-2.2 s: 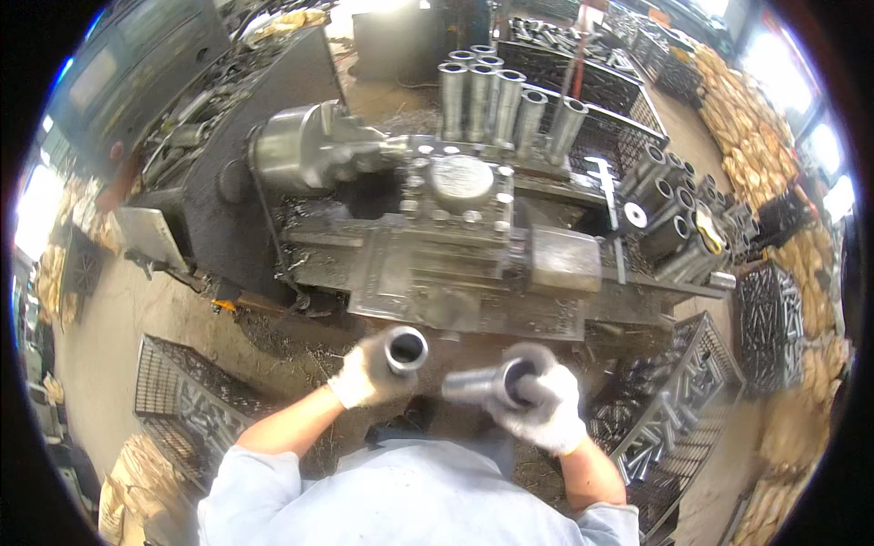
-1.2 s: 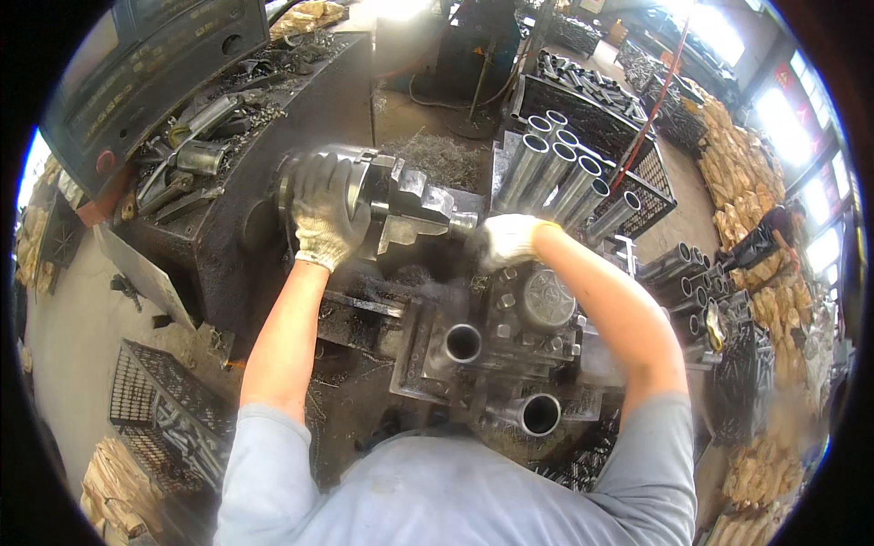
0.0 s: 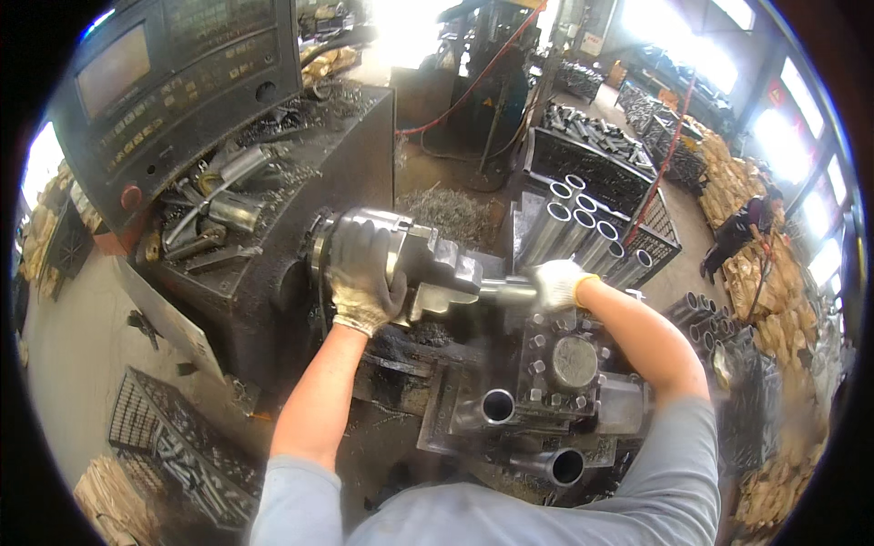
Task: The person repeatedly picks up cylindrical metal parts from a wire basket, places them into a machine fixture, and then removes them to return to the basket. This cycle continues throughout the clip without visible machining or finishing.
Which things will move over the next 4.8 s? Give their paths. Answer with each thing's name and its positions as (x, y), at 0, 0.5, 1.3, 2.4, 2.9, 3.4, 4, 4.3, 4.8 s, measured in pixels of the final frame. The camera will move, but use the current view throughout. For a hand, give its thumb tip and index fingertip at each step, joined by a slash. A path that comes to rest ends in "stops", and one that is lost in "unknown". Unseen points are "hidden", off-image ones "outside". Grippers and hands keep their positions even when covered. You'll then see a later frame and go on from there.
flared steel tube: (485, 411) (485, 411) (485, 411) (384, 432) (508, 281) (486, 290) stops
flared steel tube: (508, 291) (414, 425) (574, 488) (550, 449) stops
steel split sleeve half: (503, 291) (423, 429) (449, 488) (377, 428) (511, 292) hidden hidden hidden hidden
steel split sleeve half: hidden (433, 421) (446, 431) (417, 422) (515, 271) hidden hidden hidden hidden
left hand: (398, 274)/(388, 231) (409, 409)/(420, 388) (443, 444)/(468, 469) (351, 389)/(395, 392) (373, 382)/(382, 373) (253, 424)/(267, 426) (233, 407)/(234, 405) (183, 247)/(162, 208) (300, 406)/(296, 391)
right hand: (530, 309)/(538, 294) (443, 460)/(461, 414) (550, 505)/(554, 460) (420, 441)/(435, 415) (534, 310)/(531, 258) (497, 313)/(497, 285) (570, 296)/(573, 259) (638, 397)/(647, 377) (598, 467)/(604, 444)

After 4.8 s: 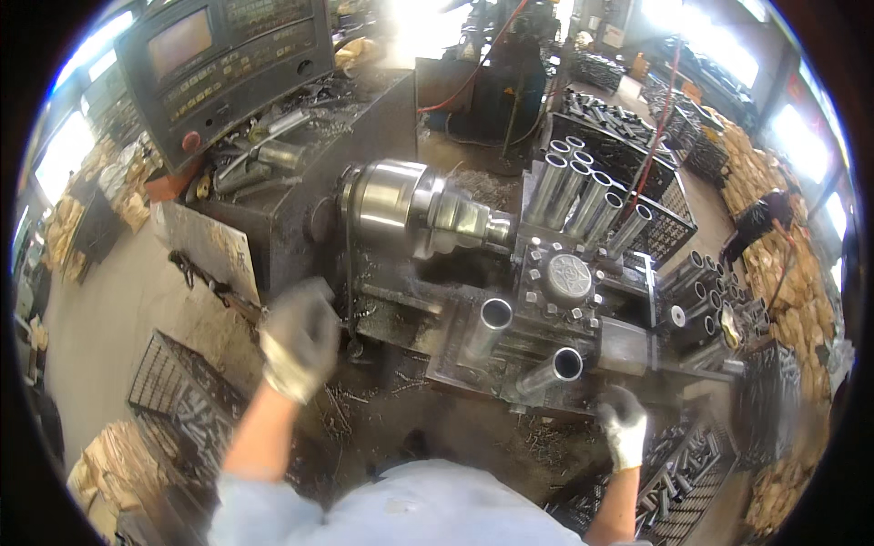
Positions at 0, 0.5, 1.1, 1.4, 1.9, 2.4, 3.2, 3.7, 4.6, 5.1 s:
flared steel tube: (549, 373) (508, 405) outside hidden hidden hidden hidden hidden hidden hidden
left hand: (321, 311)/(319, 294) (382, 505)/(374, 501) outside outside outside unknown
right hand: (604, 409)/(611, 387) (503, 402)/(502, 393) outside outside unknown

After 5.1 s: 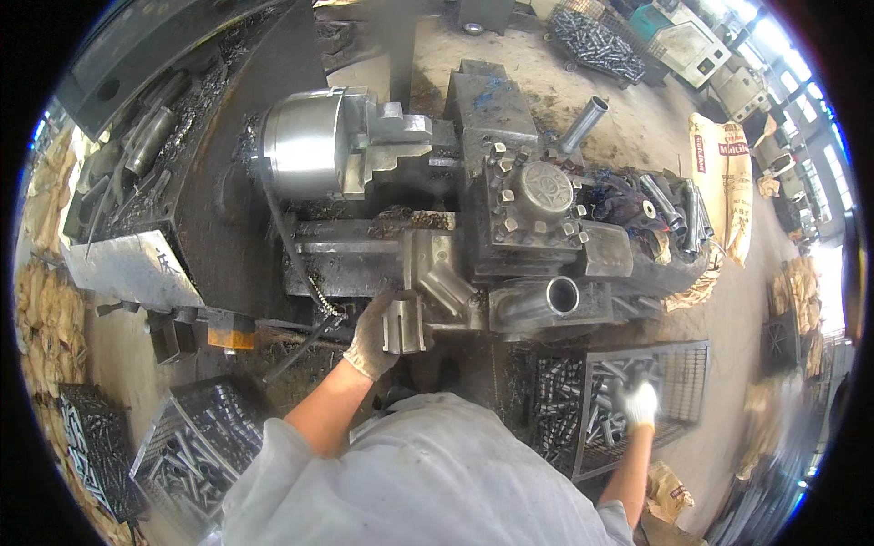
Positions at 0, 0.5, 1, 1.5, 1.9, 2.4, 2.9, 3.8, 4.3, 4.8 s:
flared steel tube: (538, 303) (390, 326) (404, 259) (463, 138) (450, 148) (443, 149) (446, 148) (446, 148) hidden hidden
steel split sleeve half: (403, 328) (382, 333) (396, 263) (472, 145) hidden hidden hidden hidden hidden hidden
steel split sleeve half: (447, 288) (438, 287) (420, 255) (470, 132) hidden hidden hidden hidden hidden hidden
left hand: (383, 288)/(415, 294) (379, 289)/(399, 294) (354, 243)/(388, 219) (298, 338)/(304, 329) (240, 372)/(246, 367) (237, 374)/(242, 365) (204, 334)/(182, 331) (388, 363)/(380, 358) (453, 537)/(457, 537) outside
right hand: (612, 389)/(631, 376) (436, 306)/(443, 279) (394, 300)/(406, 261) (500, 145)/(490, 127) (471, 176)/(462, 157) (457, 162)/(455, 149) (534, 83)/(527, 74) (473, 362)/(453, 349) (344, 471)/(334, 466) outside

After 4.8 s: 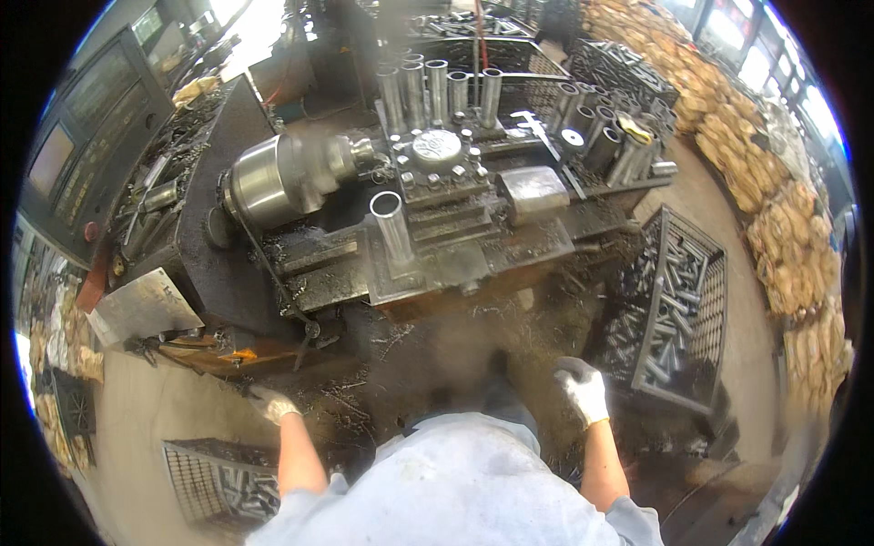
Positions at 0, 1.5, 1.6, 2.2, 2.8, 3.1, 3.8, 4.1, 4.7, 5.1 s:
flared steel tube: (363, 154) (363, 154) (363, 154) (362, 168) (359, 100) (364, 279) (453, 240) (467, 243) (464, 236) (464, 236)
flared steel tube: (392, 228) (392, 228) (392, 228) (392, 228) (392, 228) (392, 228) (392, 228) (394, 223) (329, 301) (354, 234)
steel split sleeve half: hidden hidden hidden hidden (379, 117) (378, 296) (363, 314) (391, 275) (325, 312) (374, 260)
steel split sleeve half: hidden hidden hidden hidden (387, 103) (386, 282) (389, 281) (387, 277) (382, 267) (384, 240)
left hand: (253, 385)/(250, 389) (382, 434)/(378, 432) (377, 425)/(373, 423) (321, 294)/(279, 277) (294, 183)/(286, 147) (372, 275)/(376, 267) (360, 285)/(364, 282) (416, 244)/(383, 215) (288, 284)/(331, 271) (391, 252)/(395, 255)
right hand: (560, 374)/(558, 364) (364, 101)/(369, 99) (366, 116)/(374, 116) (377, 172)/(377, 176) (403, 139)/(408, 105) (383, 302)/(388, 296) (448, 273)/(446, 258) (482, 283)/(487, 262) (385, 270)/(393, 264) (373, 293)/(373, 248)

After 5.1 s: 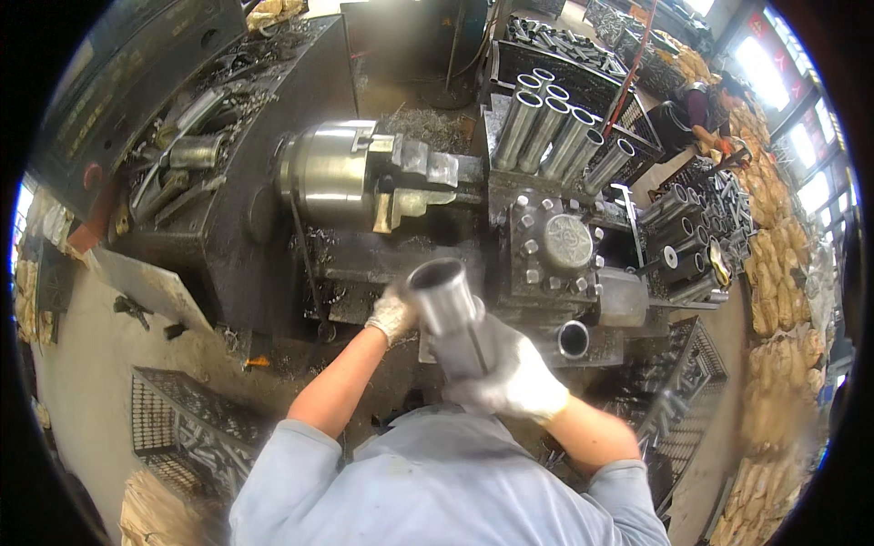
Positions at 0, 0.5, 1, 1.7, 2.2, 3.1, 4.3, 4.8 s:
flared steel tube: (563, 341) (563, 341) (563, 341) (563, 341) (563, 341) (372, 523) outside outside
flared steel tube: (451, 321) (483, 178) (474, 189) (470, 182) (470, 182) hidden hidden hidden
steel split sleeve half: (457, 349) (487, 185) hidden hidden hidden hidden hidden hidden
steel split sleeve half: (483, 341) (487, 171) hidden hidden hidden hidden hidden hidden
left hand: (449, 293)/(450, 291) (378, 320)/(376, 311) (237, 381)/(250, 383) (168, 274)/(149, 248) (154, 144)/(117, 122) outside outside outside
right hand: (450, 396)/(456, 325) (515, 192)/(509, 172) (494, 208)/(499, 195) (644, 265)/(648, 244) (624, 365)/(629, 342) (386, 500)/(378, 488) outside outside

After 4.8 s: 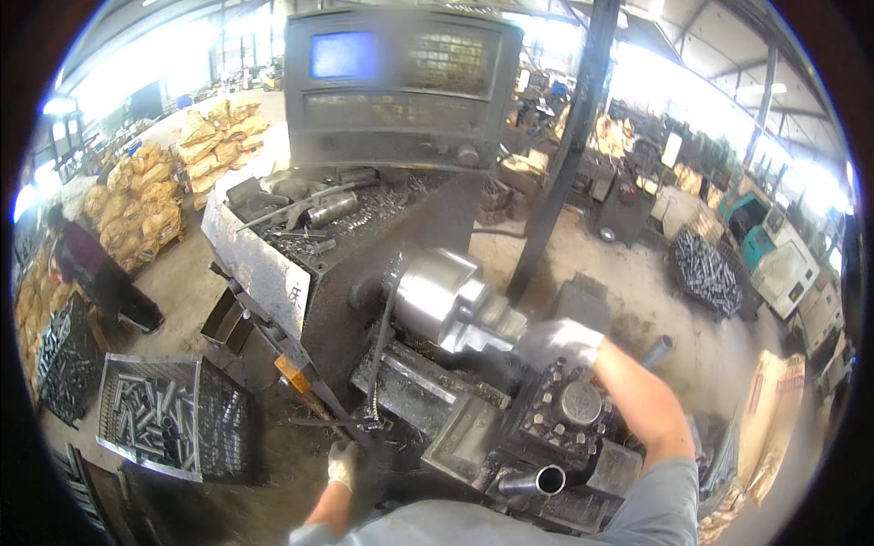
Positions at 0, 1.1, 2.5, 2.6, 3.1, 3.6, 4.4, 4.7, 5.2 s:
flared steel tube: (531, 482) (531, 482) (531, 482) (531, 482) (536, 480) (405, 424) (556, 325) (529, 340) (517, 329)
flared steel tube: (511, 341) (520, 346) (459, 444) (461, 474) hidden hidden hidden hidden hidden
steel split sleeve half: hidden hidden (446, 455) (435, 452) (439, 465) (396, 423) (557, 338) hidden hidden
steel split sleeve half: hidden hidden (488, 453) (488, 453) (488, 453) (480, 445) (562, 326) hidden hidden
left hand: (353, 444)/(350, 442) (442, 346)/(447, 282) (458, 437)/(467, 436) (438, 425)/(450, 432) (444, 435)/(459, 455) (413, 395)/(427, 416) (367, 397)/(376, 393) (274, 400)/(276, 386) (273, 389)/(280, 392)
right hand: (544, 359)/(535, 348) (542, 347)/(554, 340) (440, 478)/(459, 472) (449, 516)/(466, 514) (520, 510)/(559, 488) (468, 452)/(485, 447) (585, 333)/(587, 323) (530, 370)/(535, 348) (526, 353)/(529, 323)

